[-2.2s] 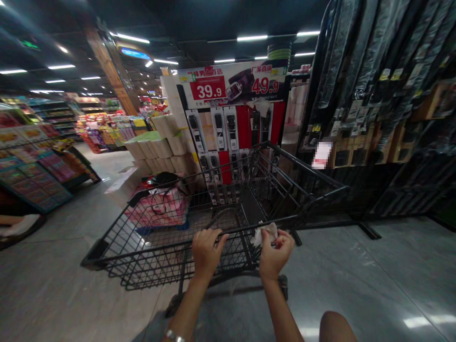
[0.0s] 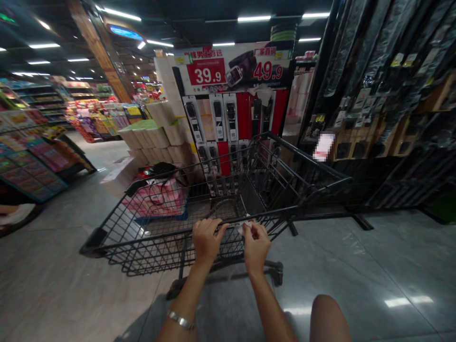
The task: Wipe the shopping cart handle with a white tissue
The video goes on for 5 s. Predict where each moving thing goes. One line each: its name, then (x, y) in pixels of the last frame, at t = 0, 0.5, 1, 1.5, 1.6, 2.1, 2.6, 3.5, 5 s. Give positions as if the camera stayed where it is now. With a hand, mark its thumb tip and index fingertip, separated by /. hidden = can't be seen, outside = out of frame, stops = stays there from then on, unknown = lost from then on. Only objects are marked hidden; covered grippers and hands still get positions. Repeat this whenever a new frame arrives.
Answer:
white tissue: (245, 228) (246, 227) (240, 232) (235, 225) (235, 225) (237, 230) (262, 225) (264, 230) (278, 224)
right hand: (249, 224)/(247, 223) (249, 230)/(246, 227) (243, 234)/(241, 231) (238, 223)/(237, 222) (238, 224)/(237, 224) (239, 232)/(235, 229) (264, 227)/(263, 226) (264, 227)/(264, 230) (279, 223)/(281, 224)

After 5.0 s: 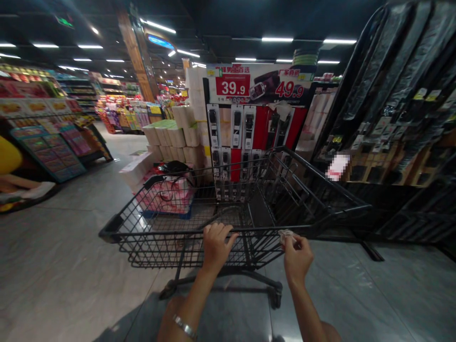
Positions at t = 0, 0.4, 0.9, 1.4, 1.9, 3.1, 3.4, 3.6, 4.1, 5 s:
white tissue: (286, 237) (285, 237) (276, 243) (278, 238) (274, 236) (281, 236) (279, 239) (276, 244) (288, 239) (288, 247)
black wire shopping cart: (228, 218) (229, 217) (229, 217) (225, 218) (227, 216) (236, 211) stops
left hand: (236, 233)/(233, 230) (236, 232)/(233, 229) (235, 232)/(232, 230) (235, 231)/(231, 229) (236, 231)/(232, 229) (248, 224)/(242, 221) stops
right hand: (288, 236)/(289, 237) (286, 238)/(288, 242) (274, 242)/(276, 246) (282, 234)/(283, 240) (274, 235)/(275, 239) (282, 236)/(281, 235) (280, 238)/(280, 238) (280, 242)/(281, 244) (287, 237)/(285, 235) (289, 245)/(289, 247)

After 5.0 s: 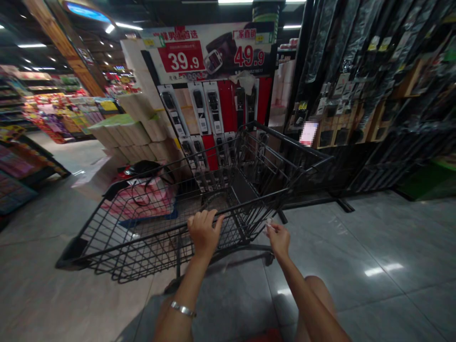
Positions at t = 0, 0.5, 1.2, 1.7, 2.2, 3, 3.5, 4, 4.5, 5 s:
white tissue: (269, 223) (271, 219) (257, 236) (272, 217) (286, 201) (268, 219) (260, 231) (269, 218) (261, 223) (247, 237)
right hand: (270, 221)/(271, 223) (270, 217)/(272, 215) (256, 228)/(260, 232) (271, 213)/(274, 217) (286, 198)/(290, 203) (266, 219)/(264, 220) (259, 224)/(261, 231) (267, 215)/(271, 217) (260, 220)/(263, 223) (247, 234)/(248, 238)

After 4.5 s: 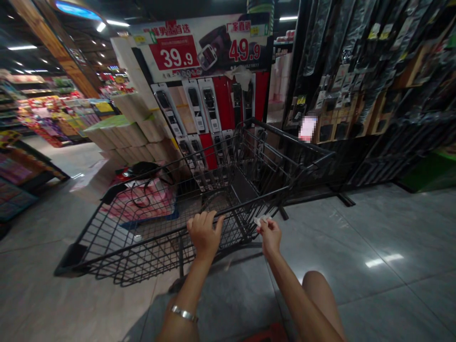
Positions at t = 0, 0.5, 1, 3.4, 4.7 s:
white tissue: (261, 221) (247, 236) (243, 243) (261, 230) (254, 228)
right hand: (260, 219)/(264, 222) (247, 233)/(249, 237) (241, 241)/(246, 242) (263, 222)/(263, 223) (250, 227)/(252, 234)

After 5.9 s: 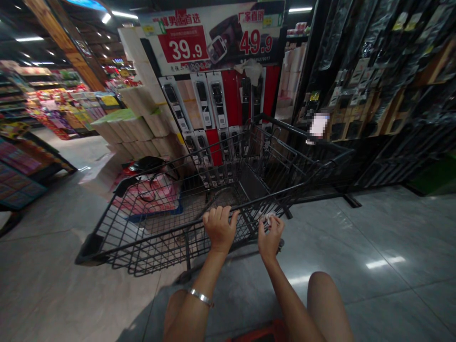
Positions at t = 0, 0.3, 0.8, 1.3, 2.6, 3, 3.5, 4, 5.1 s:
white tissue: (267, 220) (264, 224) (277, 215) (271, 211) (273, 208) (261, 221) (260, 224) (267, 209) (253, 233)
right hand: (263, 222)/(267, 216) (263, 226)/(261, 221) (279, 219)/(278, 214) (273, 216)/(269, 210) (271, 209)/(272, 206) (261, 219)/(260, 218) (258, 225)/(257, 223) (267, 214)/(267, 211) (251, 233)/(251, 237)

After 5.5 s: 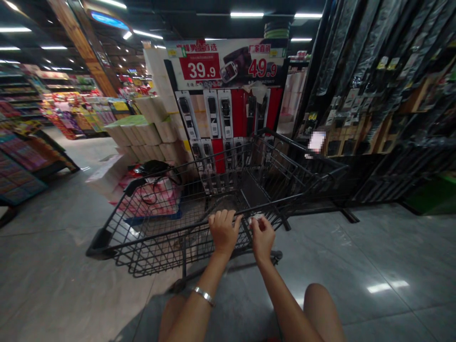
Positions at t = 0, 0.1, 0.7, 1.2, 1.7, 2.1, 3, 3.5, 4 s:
white tissue: (256, 219) (254, 220) (245, 231) (246, 240) (249, 236) (255, 227) (261, 223) (261, 227) (260, 232)
black wire shopping cart: (219, 205) (220, 205) (222, 204) (225, 203) (225, 204) (229, 204) stops
left hand: (240, 215)/(235, 214) (240, 215)/(235, 213) (239, 214)/(234, 214) (240, 215)/(235, 213) (243, 215)/(239, 213) (249, 212)/(245, 212) (214, 223)/(205, 229) stops
right hand: (254, 218)/(252, 218) (253, 218)/(251, 218) (245, 234)/(244, 235) (243, 237)/(246, 242) (246, 231)/(251, 235) (254, 223)/(258, 225) (259, 221)/(263, 226) (260, 223)/(265, 229) (258, 229)/(261, 231)

